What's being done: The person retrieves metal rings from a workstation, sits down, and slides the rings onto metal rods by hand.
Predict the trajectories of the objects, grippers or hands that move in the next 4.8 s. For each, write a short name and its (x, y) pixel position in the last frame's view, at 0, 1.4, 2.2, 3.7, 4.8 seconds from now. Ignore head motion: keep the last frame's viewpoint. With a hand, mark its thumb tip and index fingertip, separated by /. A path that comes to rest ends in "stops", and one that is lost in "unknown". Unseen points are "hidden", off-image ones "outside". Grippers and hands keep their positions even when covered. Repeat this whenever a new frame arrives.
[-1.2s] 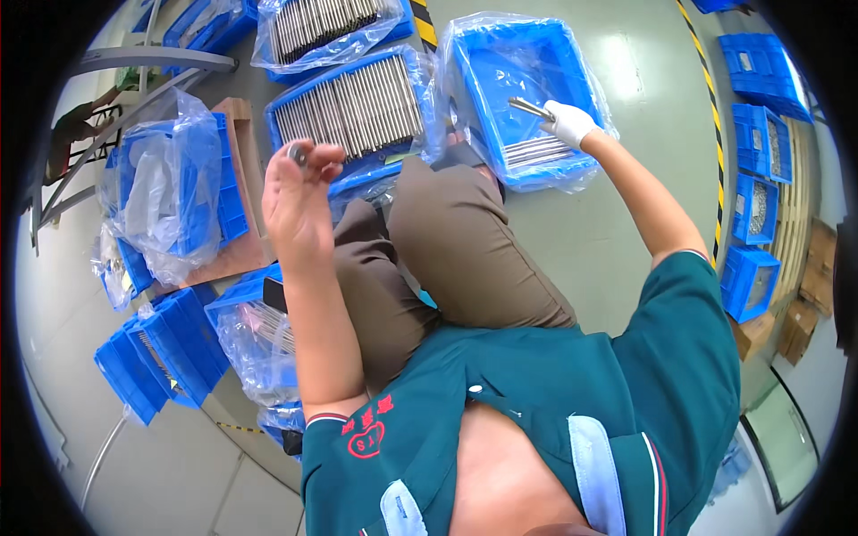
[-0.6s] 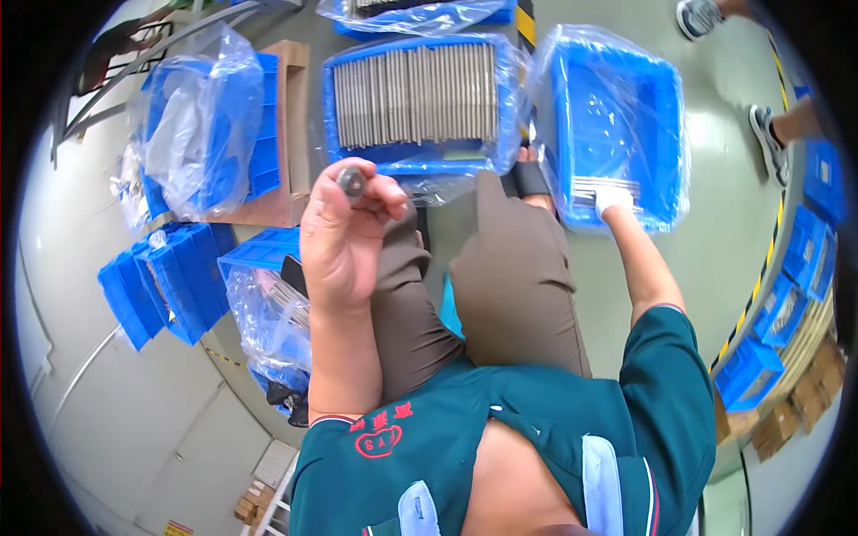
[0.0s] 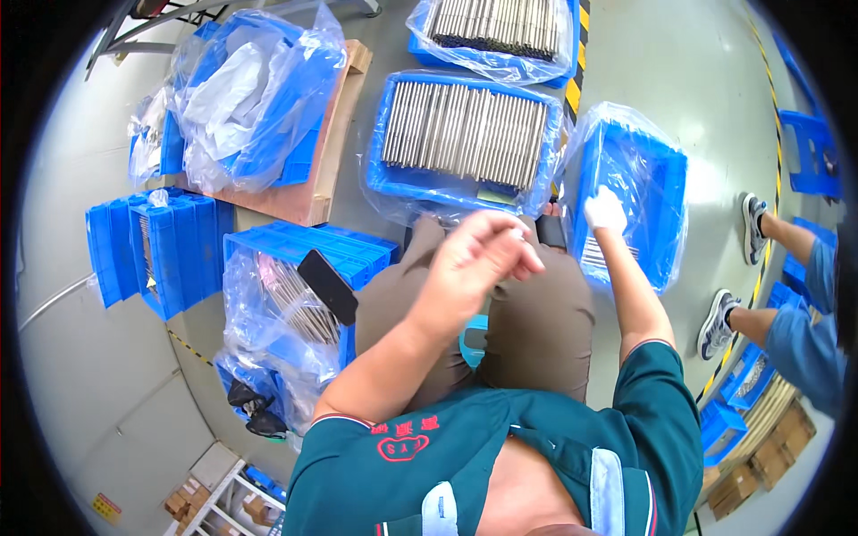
small metal ring: (517, 234) (431, 213) (462, 208) (385, 370) (426, 415)
bunch of metal rods: hidden (512, 113) (547, 197) (483, 370) (453, 400)
left hand: (506, 232)/(523, 230) (416, 222)/(452, 207) (439, 192)/(475, 204) (380, 391)/(398, 351) (411, 434)/(426, 389)
right hand: (588, 198)/(592, 198) (521, 132)/(524, 138) (483, 238)/(474, 247) (522, 405)/(532, 388) (489, 426)/(498, 415)

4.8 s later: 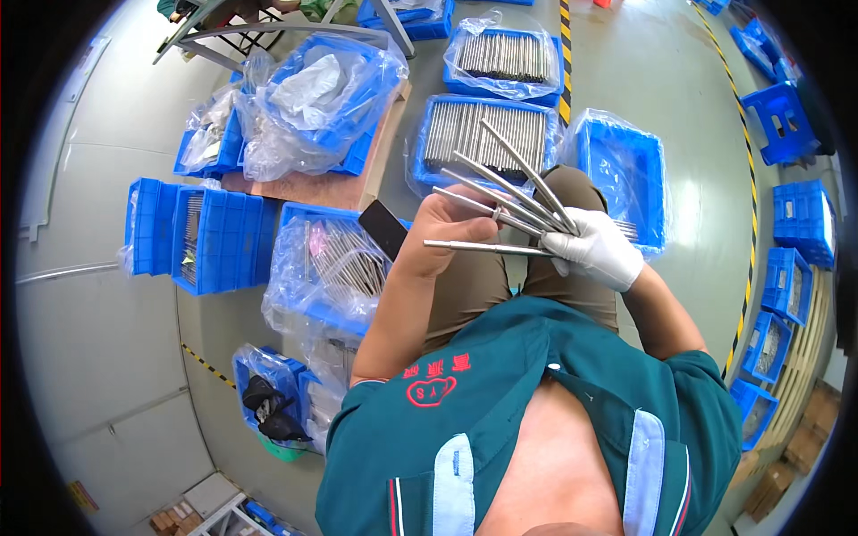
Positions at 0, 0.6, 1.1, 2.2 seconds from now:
small metal ring: (499, 214) (443, 176) (464, 195) (447, 188)
bunch of metal rods: (516, 205) (520, 217) (513, 224) (511, 240)
left hand: (489, 228)/(496, 199) (430, 183)/(448, 169) (457, 203)/(464, 185) (441, 198)/(456, 177)
right hand: (545, 237)/(549, 243) (553, 241)/(562, 254) (544, 245)/(552, 257) (540, 260)/(549, 275)

